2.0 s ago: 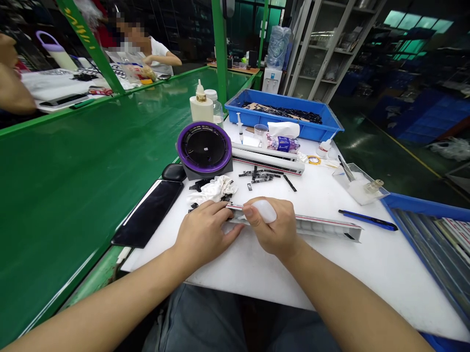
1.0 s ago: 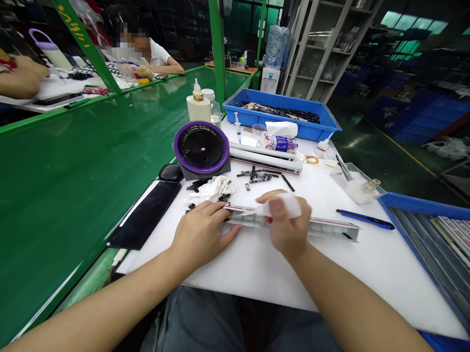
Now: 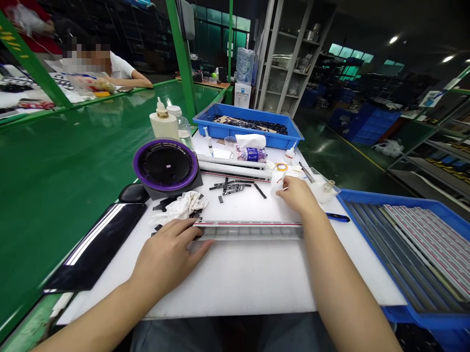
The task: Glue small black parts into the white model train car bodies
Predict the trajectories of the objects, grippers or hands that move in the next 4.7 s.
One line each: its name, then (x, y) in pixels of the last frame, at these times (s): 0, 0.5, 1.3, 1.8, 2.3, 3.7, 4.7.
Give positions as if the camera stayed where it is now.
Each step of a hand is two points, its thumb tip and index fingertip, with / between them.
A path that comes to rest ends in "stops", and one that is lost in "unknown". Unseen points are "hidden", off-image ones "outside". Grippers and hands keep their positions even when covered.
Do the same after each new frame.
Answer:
white model train car body with red stripe: (248, 231) (254, 229) (259, 231) (259, 233) (258, 234) (258, 230) (265, 232)
thin metal applicator needle: hidden hidden (375, 165) (207, 241) (212, 239) (336, 182) (335, 178)
right hand: (280, 193)/(280, 189) (370, 173)/(367, 160) (379, 167)/(377, 170) (212, 245)/(213, 243) (223, 237)/(226, 234) (333, 175)/(343, 172) (342, 174)/(339, 171)

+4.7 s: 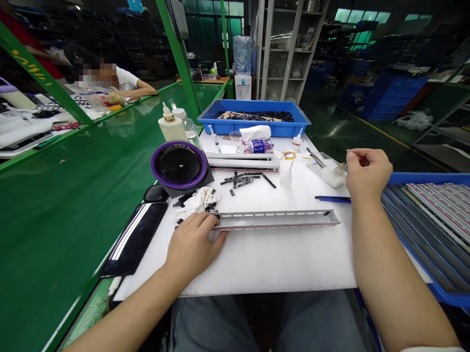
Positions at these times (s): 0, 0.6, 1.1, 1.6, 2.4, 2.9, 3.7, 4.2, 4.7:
white model train car body with red stripe: (275, 219) (282, 222) (270, 225) (270, 227) (275, 231) (275, 233) (266, 227) (273, 226) (280, 228)
thin metal applicator needle: (344, 160) (344, 161) (345, 163) (341, 162) (228, 230) (210, 231) (259, 203) (358, 159) (361, 164)
right hand: (351, 155)/(348, 152) (351, 155)/(348, 152) (346, 157)/(352, 154) (349, 156)/(349, 158) (238, 227)/(235, 226) (217, 231)/(214, 230) (281, 199)/(279, 197) (369, 150)/(365, 156) (363, 159)/(363, 157)

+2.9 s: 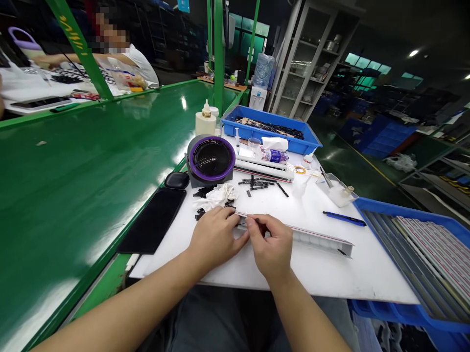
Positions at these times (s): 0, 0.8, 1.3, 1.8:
white model train car body with red stripe: (294, 235) (284, 229) (288, 230) (295, 232)
thin metal applicator needle: (243, 221) (295, 203) (367, 184) (369, 189)
right hand: (251, 221)/(247, 221) (318, 202)/(312, 201) (378, 178)/(373, 183) (372, 185)/(371, 183)

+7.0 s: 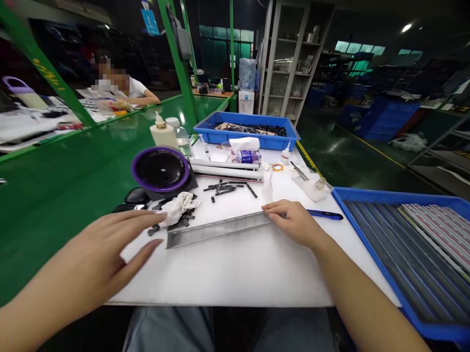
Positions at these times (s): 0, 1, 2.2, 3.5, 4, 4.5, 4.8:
white model train car body with red stripe: (224, 228) (237, 222) (225, 239) stops
black plastic parts strip: (252, 191) (255, 191) (249, 194) (282, 207) (280, 205) (280, 204) (312, 191)
left hand: (160, 242)/(166, 217) (249, 190)/(249, 193) (246, 193)/(246, 194) (276, 209)/(284, 213) (280, 207)/(285, 215) (280, 204)/(281, 213) (267, 197)/(270, 196)
right hand: (271, 216)/(263, 218) (278, 209)/(276, 213) (272, 211)/(270, 214) (286, 203)/(288, 208) (284, 196)/(287, 209) (286, 199)/(289, 209) (316, 187)/(315, 192)

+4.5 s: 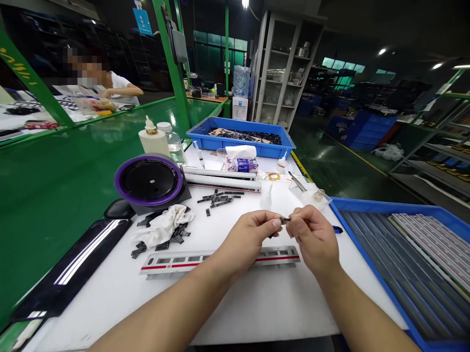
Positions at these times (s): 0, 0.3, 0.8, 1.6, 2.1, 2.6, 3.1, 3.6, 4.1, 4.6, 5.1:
black plastic parts strip: (285, 221) (317, 206) (276, 214) (285, 219) (273, 229) (285, 230) (285, 230) (285, 230) hidden hidden hidden
black plastic parts strip: hidden hidden hidden hidden hidden hidden (224, 202) (252, 205) (289, 224) (294, 223) (287, 225)
left hand: (286, 222)/(288, 231) (271, 213)/(273, 210) (271, 208)/(269, 212) (236, 210)/(238, 212) (208, 216)/(208, 213) (205, 219)/(198, 218) (224, 208)/(217, 205) (247, 210)/(249, 209) (281, 227)/(290, 231) (288, 228)/(293, 235) (293, 226)/(288, 237)
right hand: (293, 217)/(296, 227) (323, 203)/(321, 207) (284, 216)/(283, 217) (284, 213)/(287, 219) (277, 226)/(272, 229) (289, 205)/(284, 213) (285, 213)/(285, 222) (284, 214)/(282, 215) (297, 219)/(293, 221) (301, 218)/(301, 226) (296, 211)/(296, 218)

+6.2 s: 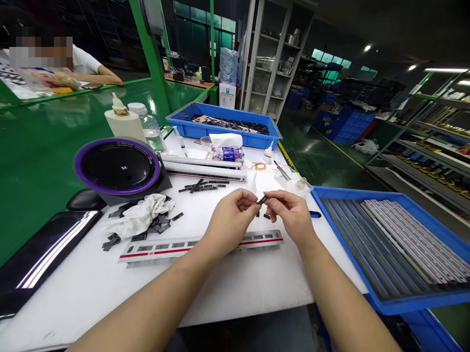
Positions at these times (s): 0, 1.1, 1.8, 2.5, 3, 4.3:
white model train car body with red stripe: (198, 247) (209, 227) (210, 233) (206, 234) (171, 255) (127, 262)
black plastic parts strip: (262, 200) (266, 202) (271, 208) (284, 196) (258, 216) hidden
left hand: (263, 205)/(258, 203) (235, 204)/(233, 198) (263, 213)/(265, 205) (263, 222)/(261, 214) (236, 233)/(241, 225) (219, 227)/(223, 229)
right hand: (269, 201)/(264, 195) (269, 199)/(267, 202) (272, 206)/(271, 211) (286, 192)/(285, 196) (264, 218)/(261, 219) (247, 191)/(253, 177)

